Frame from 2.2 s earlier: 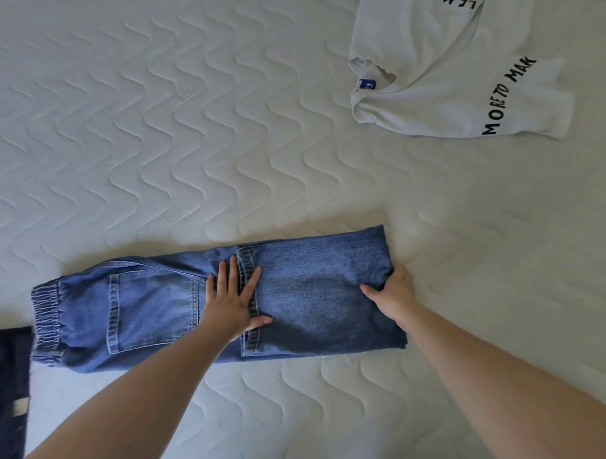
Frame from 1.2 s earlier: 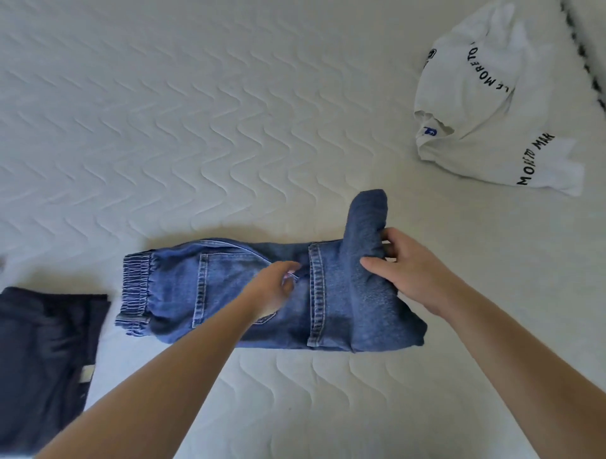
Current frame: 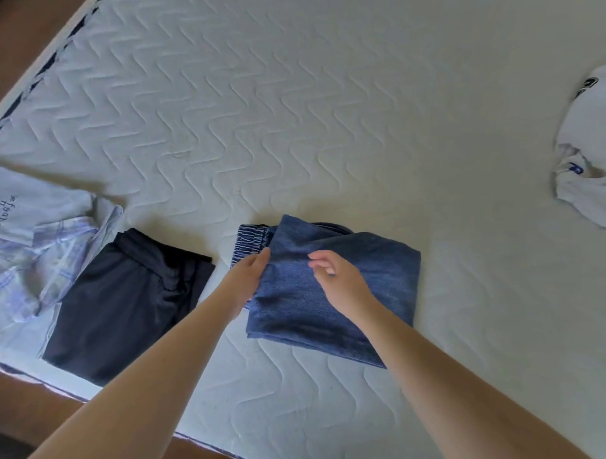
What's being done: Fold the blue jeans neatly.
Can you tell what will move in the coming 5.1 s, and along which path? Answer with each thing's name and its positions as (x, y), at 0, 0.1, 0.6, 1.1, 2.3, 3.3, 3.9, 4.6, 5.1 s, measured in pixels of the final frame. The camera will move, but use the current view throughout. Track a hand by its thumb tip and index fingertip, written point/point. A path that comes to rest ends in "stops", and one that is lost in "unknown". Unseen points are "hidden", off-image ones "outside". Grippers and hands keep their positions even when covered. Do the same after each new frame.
blue jeans: (327, 293) (331, 294) (325, 293) (311, 289) (380, 244) (354, 324) (354, 325) (394, 410) outside
left hand: (268, 247)/(275, 263) (279, 248)/(271, 256) (274, 234)/(276, 239) (255, 233)/(250, 242) (282, 238)/(300, 209) (282, 320)/(267, 293) (302, 315)/(291, 305) (295, 390)/(289, 358) outside
right hand: (317, 267)/(308, 256) (357, 261)/(354, 246) (392, 260)/(391, 273) (373, 263)/(380, 267) (465, 292)/(476, 270) (435, 351)/(450, 339) (412, 330)/(420, 327) (490, 403)/(499, 374) outside

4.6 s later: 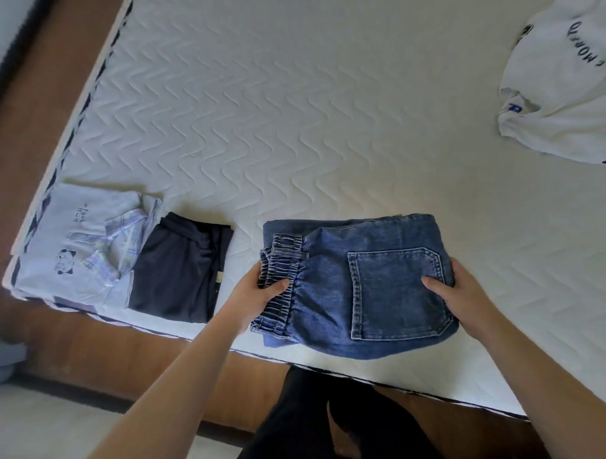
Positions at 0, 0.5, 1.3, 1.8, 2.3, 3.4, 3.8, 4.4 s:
blue jeans: (355, 286) (359, 315) (49, 335) (52, 274) (63, 219) (94, 304) (146, 276) (181, 273)
left hand: (290, 280)/(284, 264) (233, 300)/(229, 265) outside outside outside/(8, 170) (104, 228)/(127, 215) (169, 219)/(189, 206) (199, 225)/(210, 210)
right hand: (421, 275)/(426, 257) (474, 293)/(492, 256) (186, 299)/(182, 257) (168, 257)/(176, 218) (163, 227)/(172, 197) (99, 378)/(123, 377) (134, 335)/(151, 337) (169, 320)/(175, 325)

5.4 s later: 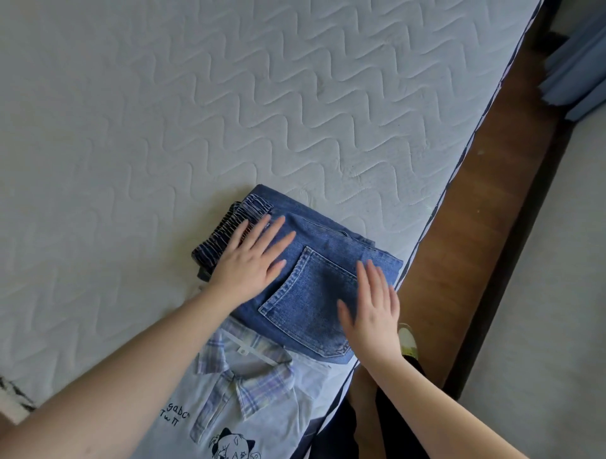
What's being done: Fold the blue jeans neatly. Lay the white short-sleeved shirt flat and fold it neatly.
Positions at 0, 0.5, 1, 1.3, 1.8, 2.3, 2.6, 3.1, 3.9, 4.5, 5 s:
left hand: (282, 259)/(286, 230) (284, 256)/(274, 222) (256, 307)/(256, 276) (293, 321)/(291, 260) outside unknown
right hand: (342, 301)/(362, 265) (315, 279)/(327, 242) (347, 319)/(362, 276) (419, 332)/(426, 271) outside outside outside outside outside outside outside

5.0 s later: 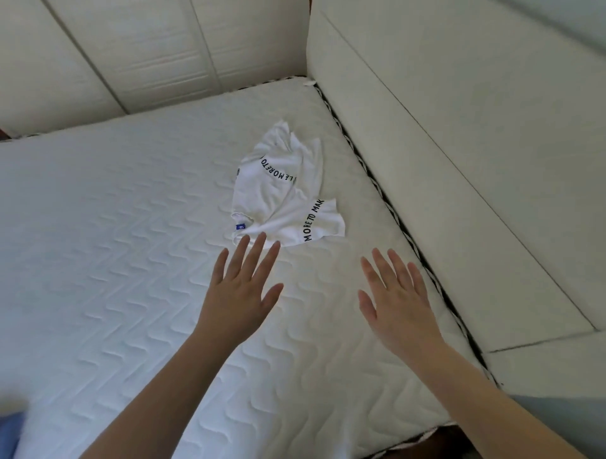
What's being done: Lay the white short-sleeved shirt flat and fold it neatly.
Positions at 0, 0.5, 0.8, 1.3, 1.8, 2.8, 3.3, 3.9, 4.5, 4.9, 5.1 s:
white T-shirt with black lettering: (284, 191) (284, 191) (284, 191) (284, 191) (286, 199) (292, 233) (294, 268) (292, 333) (243, 323) (157, 385) (132, 406)
left hand: (278, 282)/(272, 245) (282, 251)/(274, 227) (275, 249)/(272, 227) (267, 250)/(263, 232) (268, 247)/(265, 234) (280, 301)/(284, 287) (275, 363)/(279, 350) (238, 307)/(244, 296) (137, 358)/(130, 373) (11, 395)/(10, 399) outside
right hand: (365, 291)/(369, 266) (326, 242)/(325, 221) (302, 240)/(297, 219) (283, 246)/(284, 228) (287, 245)/(286, 231) (303, 290)/(299, 280) (320, 324)/(306, 307) (271, 306)/(273, 317) (204, 275)/(190, 291) (118, 368)/(77, 363) (46, 436)/(26, 380)

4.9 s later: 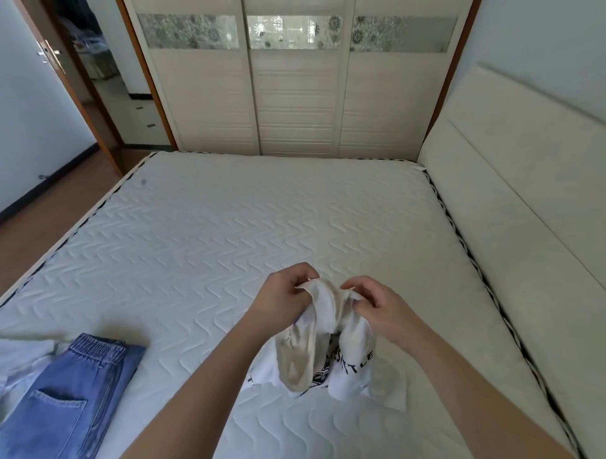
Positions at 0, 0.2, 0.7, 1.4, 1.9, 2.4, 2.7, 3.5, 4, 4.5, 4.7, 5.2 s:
white T-shirt with black lettering: (322, 345) (302, 353) (326, 351) (328, 341) (244, 330) (204, 324) (227, 302) (260, 263) (260, 281) (253, 301) (261, 301) (272, 305)
left hand: (305, 292)/(318, 291) (298, 278)/(306, 282) (314, 314)/(302, 312) (254, 301)/(264, 306) (192, 263)/(172, 280) (159, 269)/(150, 267) (160, 224)/(154, 238) (161, 154)/(168, 162) (192, 190)/(192, 194) (244, 217)/(251, 217) (254, 218)/(250, 207) (282, 231)/(271, 241)
right hand: (354, 305)/(340, 289) (317, 326)/(315, 286) (355, 279)/(357, 291) (369, 267)/(371, 281) (309, 269)/(300, 265) (289, 268)/(287, 269) (308, 228)/(314, 243) (364, 160)/(372, 169) (360, 196)/(364, 201) (303, 206)/(289, 201) (291, 207)/(273, 202) (290, 208)/(274, 200)

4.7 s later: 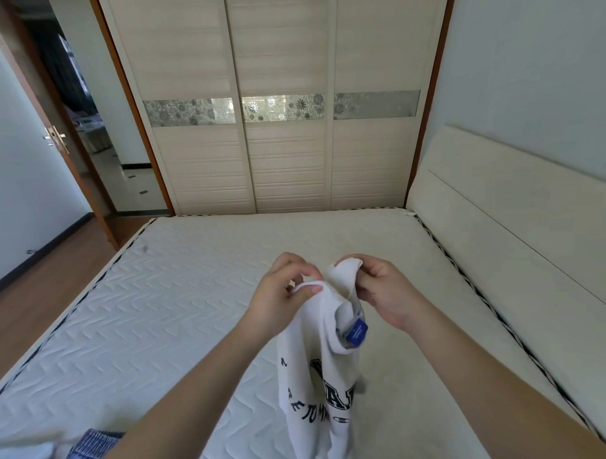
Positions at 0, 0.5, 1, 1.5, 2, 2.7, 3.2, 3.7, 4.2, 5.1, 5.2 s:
white T-shirt with black lettering: (322, 369) (333, 372) (324, 366) (328, 363) (288, 348) (311, 363) (375, 374) (326, 398) (314, 388) (317, 363) (317, 370)
left hand: (316, 285)/(317, 277) (337, 294)/(326, 305) (331, 284)/(329, 300) (334, 284)/(329, 299) (254, 267)/(250, 279) (242, 281)/(240, 290) (253, 271)/(251, 274) (248, 309)/(249, 308) (261, 310)/(259, 313) (278, 306)/(275, 293) (280, 324)/(278, 310)
right hand: (345, 271)/(333, 268) (346, 272)/(333, 266) (340, 280)/(328, 301) (338, 281)/(323, 288) (351, 274)/(346, 279) (416, 284)/(412, 292) (462, 269)/(453, 271) (399, 308)/(396, 308) (374, 312)/(371, 313) (348, 300)/(347, 289) (346, 313)/(345, 300)

